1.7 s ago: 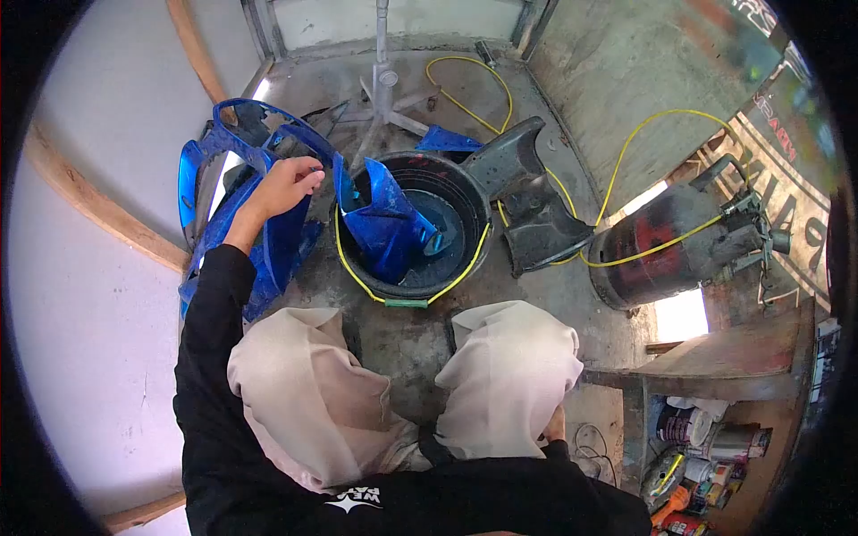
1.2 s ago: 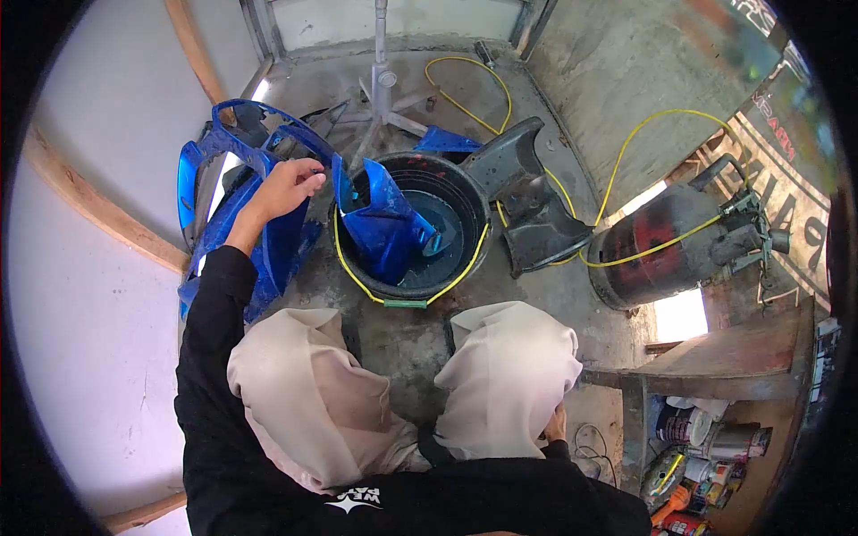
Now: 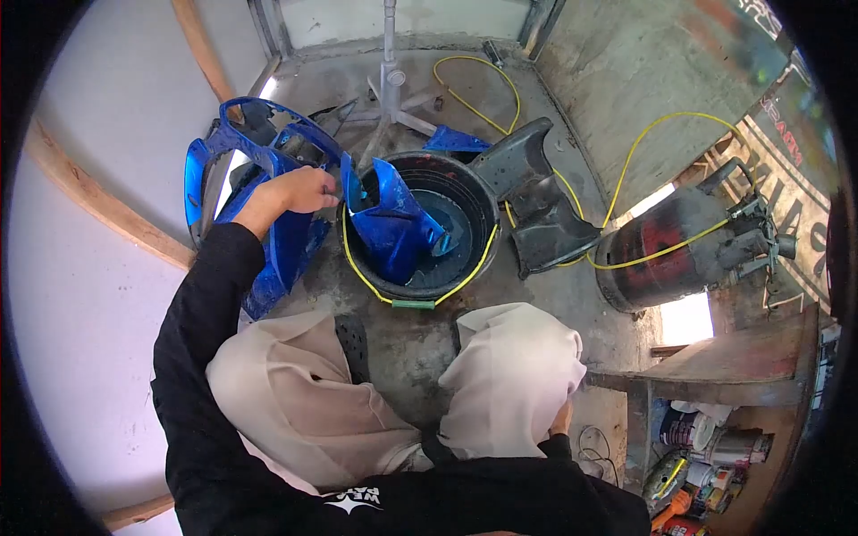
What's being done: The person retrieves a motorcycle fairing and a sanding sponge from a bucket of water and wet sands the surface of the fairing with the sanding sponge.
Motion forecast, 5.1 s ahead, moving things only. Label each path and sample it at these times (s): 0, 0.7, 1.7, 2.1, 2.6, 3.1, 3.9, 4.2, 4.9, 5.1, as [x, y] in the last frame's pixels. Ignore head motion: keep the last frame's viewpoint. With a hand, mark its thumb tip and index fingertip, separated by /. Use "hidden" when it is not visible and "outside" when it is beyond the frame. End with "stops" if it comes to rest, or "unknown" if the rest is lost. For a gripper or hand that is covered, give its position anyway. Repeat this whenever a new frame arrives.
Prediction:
blue motorcycle fairing: [394, 225] [394, 225] [422, 198] [448, 173] [463, 174] [468, 172] [468, 171] [466, 174] [468, 178] [464, 183]
dark sanding sponge: hidden hidden hidden hidden hidden hidden hidden hidden [400, 269] [380, 242]
left hand: [333, 203]/[331, 195] [332, 200]/[325, 187] [377, 183]/[372, 187] [378, 249]/[375, 234] [404, 269]/[403, 259] [403, 291]/[403, 285] [413, 288]/[415, 286] [410, 284]/[412, 281] [403, 276]/[411, 274] [386, 245]/[394, 240]
right hand: [544, 394]/[559, 387] [538, 401]/[548, 398] [440, 176]/[439, 176] [486, 130]/[479, 134] [510, 130]/[498, 139] [515, 129]/[501, 136] [516, 130]/[502, 139] [516, 132]/[501, 145] [520, 136]/[507, 149] [511, 139]/[499, 154]

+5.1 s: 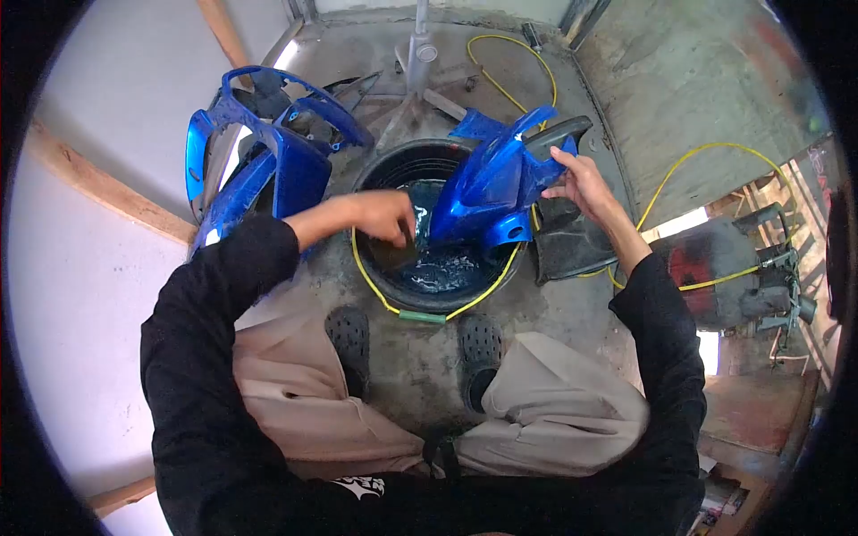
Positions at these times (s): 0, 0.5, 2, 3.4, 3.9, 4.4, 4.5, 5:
blue motorcycle fairing: [493, 185] [463, 194] [460, 202] [470, 214] [467, 217] [470, 193] [472, 198] [459, 208]
dark sanding sponge: [393, 241] [387, 172] [441, 148] [481, 171] [475, 181] [468, 209] [452, 202] [413, 198]
left hand: [399, 246]/[408, 240] [385, 162]/[399, 151] [429, 155]/[449, 140] [464, 200]/[484, 169] [456, 205]/[475, 175] [443, 236]/[471, 210] [427, 223]/[455, 202] [406, 200]/[412, 194]
right hand: [554, 145]/[537, 158] [506, 151]/[502, 163] [502, 140]/[504, 135] [506, 133]/[506, 138] [499, 135]/[497, 139] [496, 134]/[498, 139] [497, 130]/[501, 132] [457, 168]/[486, 151]

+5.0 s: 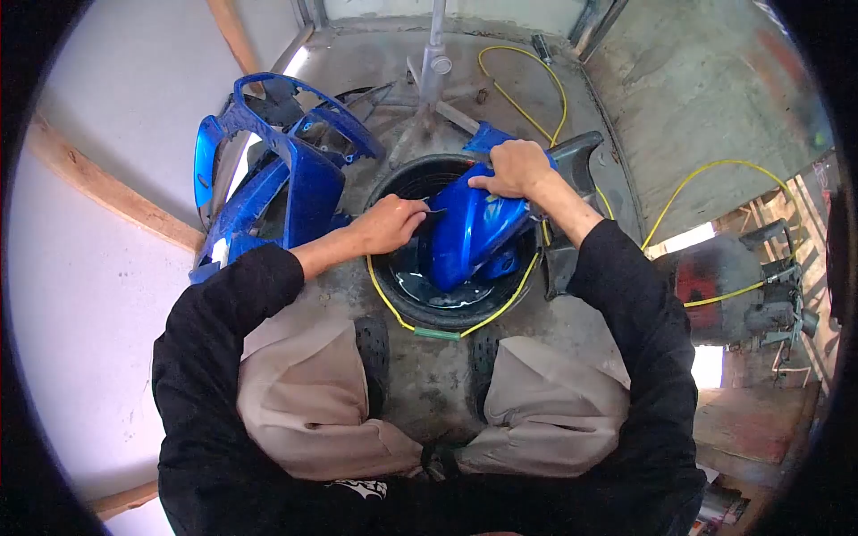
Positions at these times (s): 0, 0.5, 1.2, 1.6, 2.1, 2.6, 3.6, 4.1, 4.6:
blue motorcycle fairing: [475, 225] [485, 225] [494, 230] [492, 240] [495, 245] [490, 232] [475, 231] [474, 229] [473, 164]
dark sanding sponge: [429, 214] [374, 140] [405, 262] [432, 329] [451, 341] [455, 329] [452, 281] [439, 253] [386, 142]
left hand: [422, 216]/[427, 210] [370, 139]/[374, 134] [402, 261]/[409, 256] [436, 316]/[443, 312] [462, 327]/[460, 316] [467, 318]/[464, 303] [446, 273]/[447, 267] [433, 239]/[435, 235] [370, 135]/[373, 135]
right hand: [473, 185]/[502, 168] [504, 182]/[541, 177] [529, 189]/[566, 179] [517, 208]/[553, 188] [516, 207]/[548, 195] [481, 197]/[504, 161] [485, 167]/[486, 176] [506, 233]/[505, 227] [553, 108]/[540, 123]

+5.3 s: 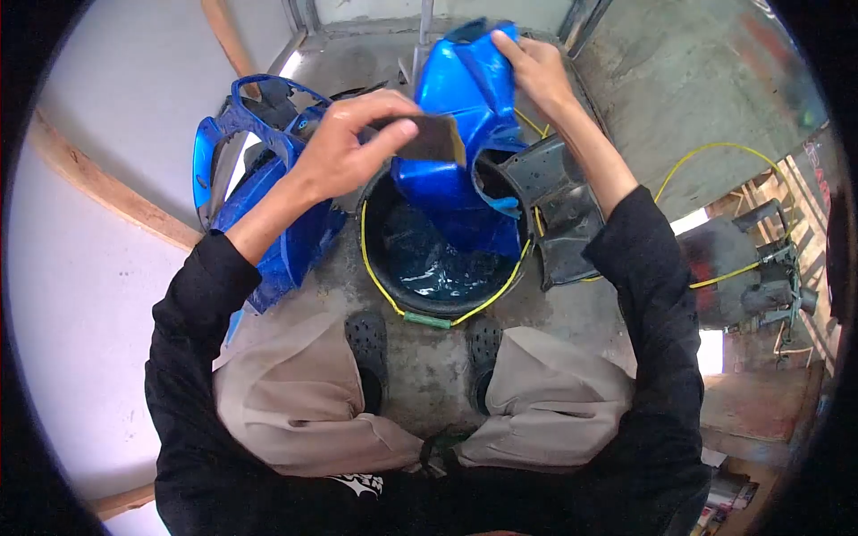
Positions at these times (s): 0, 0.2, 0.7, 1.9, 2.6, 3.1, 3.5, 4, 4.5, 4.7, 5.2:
blue motorcycle fairing: [469, 141] [441, 124] [427, 170] [396, 155] [398, 166] [452, 177] [455, 171] [464, 192] stops
dark sanding sponge: [432, 141] [447, 219] [430, 209] [408, 189] [405, 200] [371, 115] [409, 138] [432, 190] [422, 167] [430, 194] [445, 203]
left hand: [409, 129]/[415, 122] [437, 209]/[443, 200] [422, 191]/[416, 188] [401, 175]/[396, 169] [398, 185]/[399, 179] [369, 118]/[362, 102] [399, 145]/[413, 127] [405, 217]/[441, 191] [404, 201]/[433, 175] [407, 208]/[432, 184] [414, 224]/[446, 207]
right hand: [491, 35]/[496, 62] [420, 36]/[433, 57] [420, 58]/[425, 82] [426, 272]/[436, 285] [452, 188]/[451, 166] [484, 164]/[487, 151] [486, 165]/[491, 152] [491, 188]/[503, 178] [486, 189]/[492, 172] [485, 184]/[494, 172] [487, 183]/[500, 174]

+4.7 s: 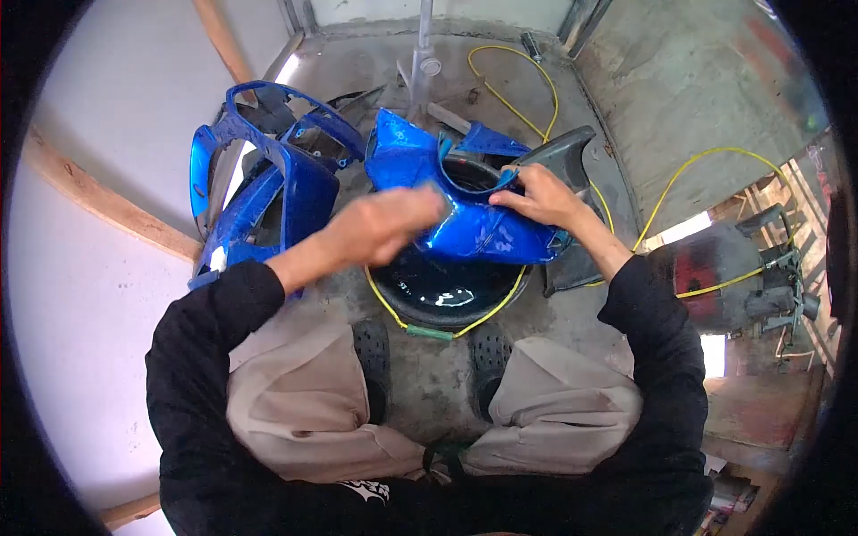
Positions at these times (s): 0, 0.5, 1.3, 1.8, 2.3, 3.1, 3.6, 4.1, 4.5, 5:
dark sanding sponge: [432, 208] [447, 216] [450, 207] [424, 186] [455, 230] [427, 182] [424, 183] [430, 192] [457, 245] [444, 239]
left hand: [408, 221]/[434, 197] [416, 238]/[448, 221] [425, 231]/[451, 210] [403, 218]/[430, 195] [426, 234]/[454, 221] [400, 212]/[430, 185] [404, 209]/[428, 188] [406, 219]/[433, 191] [425, 266]/[456, 252] [408, 253]/[442, 234]

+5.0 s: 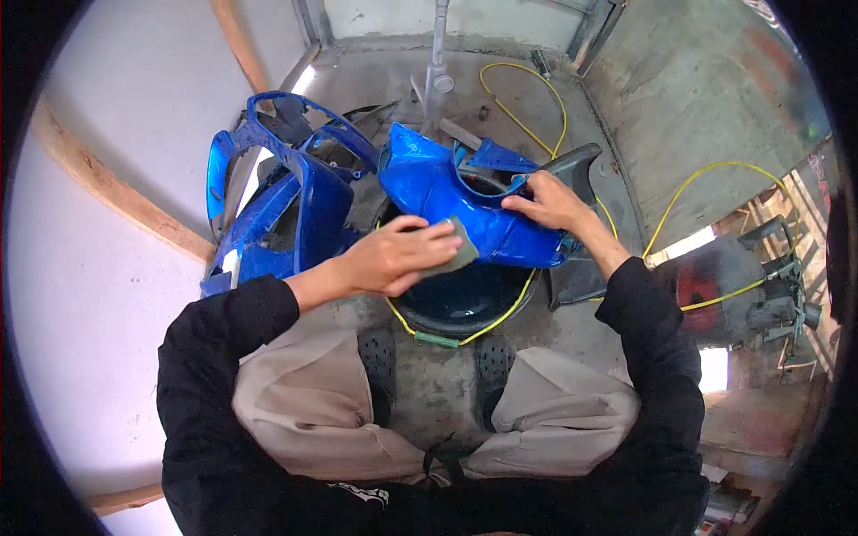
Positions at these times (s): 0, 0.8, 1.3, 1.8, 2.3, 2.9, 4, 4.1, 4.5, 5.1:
dark sanding sponge: [453, 248] [437, 197] [454, 198] [460, 261] [462, 270] [451, 238] [455, 219] [462, 247] [446, 216] [450, 214]
left hand: [419, 261]/[452, 243] [429, 182]/[427, 177] [418, 201]/[439, 185] [425, 256]/[462, 251] [429, 272]/[460, 270] [410, 244]/[444, 234] [419, 227]/[453, 214] [425, 251]/[459, 243] [412, 227]/[435, 215] [419, 233]/[450, 224]

